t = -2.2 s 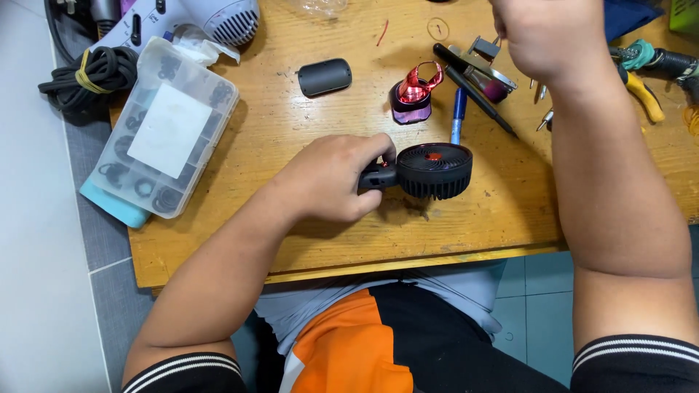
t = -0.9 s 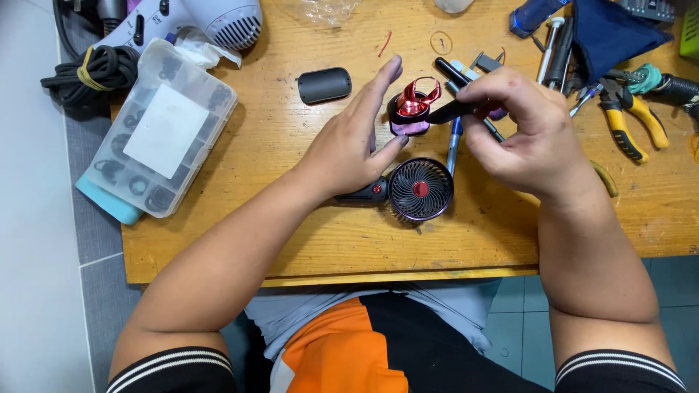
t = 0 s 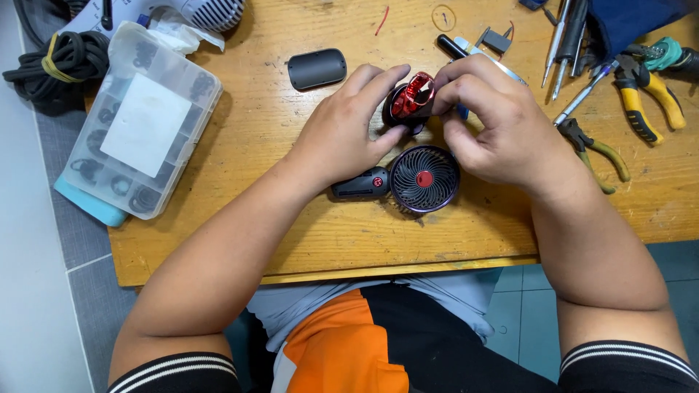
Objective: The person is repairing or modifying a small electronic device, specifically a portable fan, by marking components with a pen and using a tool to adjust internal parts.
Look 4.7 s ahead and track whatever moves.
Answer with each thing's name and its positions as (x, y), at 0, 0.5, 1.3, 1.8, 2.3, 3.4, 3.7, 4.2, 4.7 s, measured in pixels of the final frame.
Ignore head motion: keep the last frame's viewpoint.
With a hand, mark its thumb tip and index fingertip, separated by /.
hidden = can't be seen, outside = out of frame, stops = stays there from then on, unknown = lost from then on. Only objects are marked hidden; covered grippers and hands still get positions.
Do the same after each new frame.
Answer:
black oval cover plate: (317, 69) (317, 69) (317, 69) (317, 69) (317, 69) (317, 69) (317, 69) (322, 69) (344, 95)
left hand: (402, 135)/(407, 69) (400, 129)/(408, 75) (391, 132)/(407, 77) (393, 130)/(403, 82) (391, 140)/(399, 55) (395, 109)/(406, 75) (395, 112)/(394, 67) (328, 90)/(312, 28) (341, 90)/(346, 71)
right hand: (453, 110)/(439, 110) (417, 120)/(428, 98) (403, 124)/(418, 75) (406, 120)/(410, 70) (403, 119)/(404, 71) (404, 124)/(412, 71) (404, 129)/(413, 70) (423, 123)/(433, 51) (408, 140)/(414, 57)

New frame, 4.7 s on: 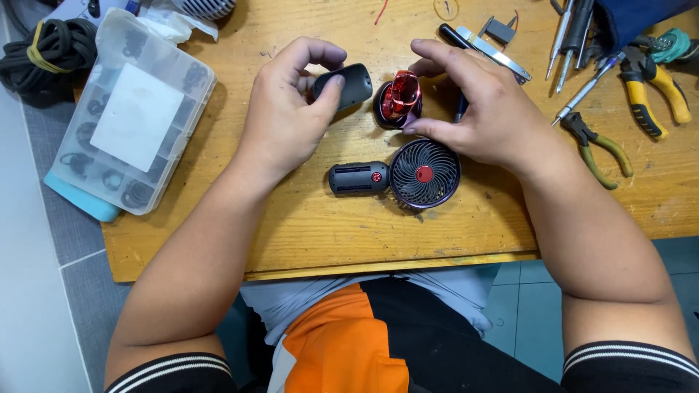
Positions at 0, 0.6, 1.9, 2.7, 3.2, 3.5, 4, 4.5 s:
black oval cover plate: (342, 87) (341, 90) (371, 85) (344, 101) (363, 90) (374, 94) (374, 92) (382, 95)
left hand: (339, 82)/(344, 62) (341, 90)/(343, 47) (372, 111)/(377, 60) (361, 109)/(357, 49) (385, 114)/(374, 61) (393, 124)/(383, 47) (396, 118)/(379, 30) (401, 121)/(394, 44)
right hand: (408, 134)/(414, 47) (403, 128)/(403, 48) stops

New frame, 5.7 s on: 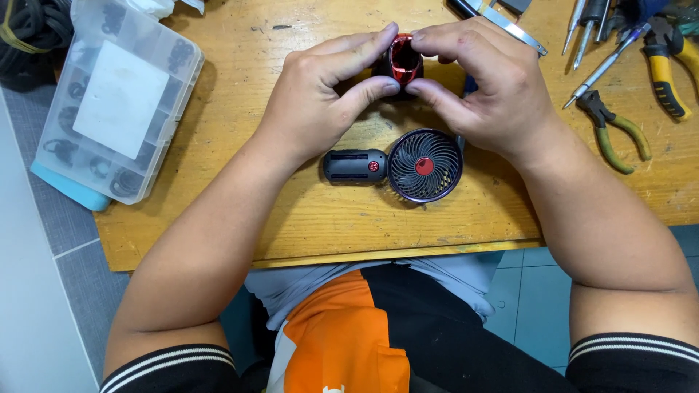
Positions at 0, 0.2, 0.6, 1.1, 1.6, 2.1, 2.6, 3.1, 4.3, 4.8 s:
red and purple handle housing: (403, 64) (405, 64) (400, 70) (405, 73) (406, 76) (401, 73) (398, 75) (397, 79) (397, 81) (393, 84)
left hand: (392, 84)/(398, 29) (392, 85)/(395, 32) (385, 67)/(400, 30) (384, 78)/(407, 45) (386, 81)/(406, 44) (398, 97)/(406, 37) (390, 95)/(394, 47) (383, 99)/(391, 55) (380, 98)/(391, 58) (369, 95)/(373, 51)
right hand: (404, 82)/(415, 42) (403, 82)/(415, 47) (402, 85)/(413, 50) (405, 85)/(410, 52) (405, 87)/(411, 50) (412, 71)/(418, 52) (403, 85)/(412, 28) (399, 84)/(390, 39) (395, 94)/(394, 51) (395, 94)/(395, 53)

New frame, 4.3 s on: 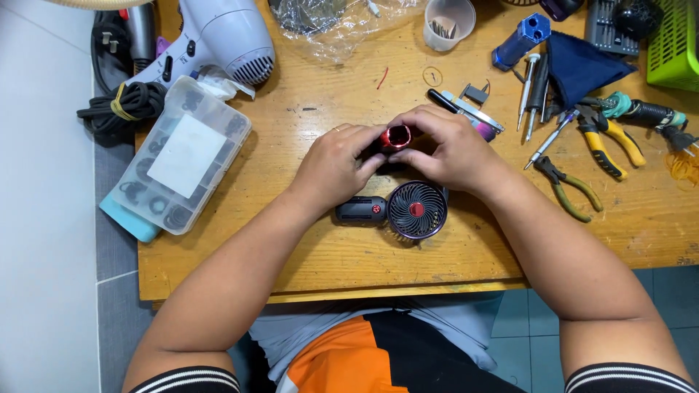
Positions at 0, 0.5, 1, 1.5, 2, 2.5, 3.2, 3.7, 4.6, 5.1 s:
black handheld fan: (399, 210) (399, 210) (399, 210) (401, 210) (405, 173) (401, 140) (366, 121) (355, 112) (365, 121) (377, 135)
red and purple handle housing: (393, 144) (390, 145) (385, 115) (367, 89) (373, 79) stops
gray precision screwdriver: hidden hidden hidden hidden hidden (467, 129) (463, 127) (463, 114) (506, 153) (479, 174)
small round red cap: (416, 209) (416, 209) (416, 209) (416, 210) (418, 168) (391, 130) (352, 108) (337, 94) (363, 112) (376, 121)
blue marker pen: (445, 179) (445, 179) (445, 179) (445, 179) (445, 179) (445, 179) (445, 179) (445, 179) (453, 121) (447, 120)
left hand: (381, 159)/(389, 130) (372, 155)/(376, 126) (379, 173)/(359, 177) (389, 240)/(382, 193) (386, 202)/(380, 176) (405, 182)/(402, 151) (385, 164)/(375, 159) (364, 161)/(374, 140) (333, 119)/(388, 137) (373, 149)/(364, 123)
right hand: (392, 155)/(391, 126) (393, 155)/(392, 127) (385, 124)/(393, 90) (367, 99)/(374, 63) (441, 108)/(455, 62) (404, 163)/(397, 162) (481, 128)/(481, 126) (476, 137)/(468, 117) (487, 153)/(465, 141) (455, 179)/(446, 154)

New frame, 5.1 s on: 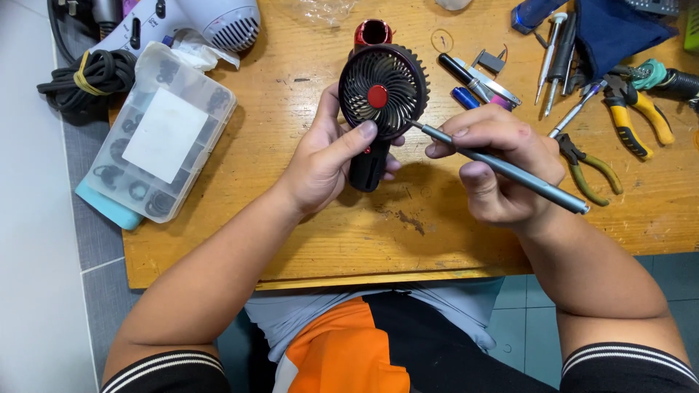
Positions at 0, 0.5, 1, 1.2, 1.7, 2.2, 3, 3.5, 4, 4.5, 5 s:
black handheld fan: (378, 111) (376, 124) (375, 127) (377, 127) (381, 134) (382, 137) (343, 112) (354, 117) (350, 114) (353, 120) (356, 127)
gray precision screwdriver: (500, 166) (470, 160) (465, 159) (468, 157) (465, 150) (454, 130) (453, 102) (428, 92) (428, 106) (468, 91) (445, 183)
small round red cap: (377, 96) (378, 112) (380, 114) (381, 115) (383, 129) (385, 128) (428, 100) (415, 95) stops
left hand: (373, 129)/(362, 98) (379, 139)/(363, 72) (377, 129)/(364, 77) (379, 130)/(364, 77) (384, 138)/(374, 83) (387, 136)/(379, 92) (343, 109)/(319, 66) (354, 114)/(332, 67) (349, 111)/(335, 72) (347, 109)/(351, 92) (341, 100)/(386, 122)
right hand: (468, 169)/(458, 138) (435, 160)/(430, 137) (428, 159)/(425, 135) (427, 151)/(426, 134) (422, 146)/(423, 131) (426, 126)/(419, 128) (434, 96)/(429, 90) (428, 92)/(417, 83) (438, 109)/(417, 100) (446, 84)/(445, 74) (410, 183)/(414, 159)

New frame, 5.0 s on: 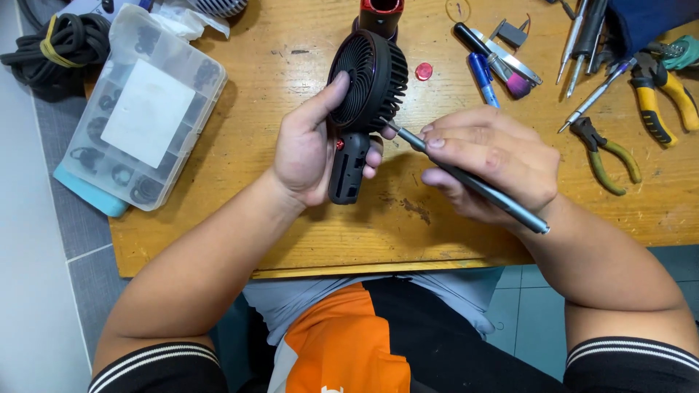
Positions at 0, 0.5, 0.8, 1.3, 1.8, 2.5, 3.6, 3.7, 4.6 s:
black handheld fan: (362, 107) (364, 110) (364, 109) (372, 114) (372, 115) (374, 115) (371, 107) (372, 112) (377, 113)
gray precision screwdriver: (467, 177) (463, 174) (467, 174) (479, 180) (467, 187) (478, 193) (447, 191) (448, 194) (470, 195)
left hand: (344, 76)/(394, 101) (349, 78)/(393, 98) (352, 79)/(375, 82) (357, 86)/(379, 82) (358, 90)/(378, 88) (360, 88)/(380, 87) (357, 82)/(375, 72) (362, 85)/(378, 75) (393, 128)/(370, 61)
right hand: (424, 173)/(429, 147) (425, 161)/(426, 147) (427, 160)/(425, 144) (427, 170)/(424, 152) (424, 174)/(419, 159) (436, 186)/(431, 165) (410, 178)/(404, 166) (396, 184)/(406, 160) (416, 176)/(413, 166)

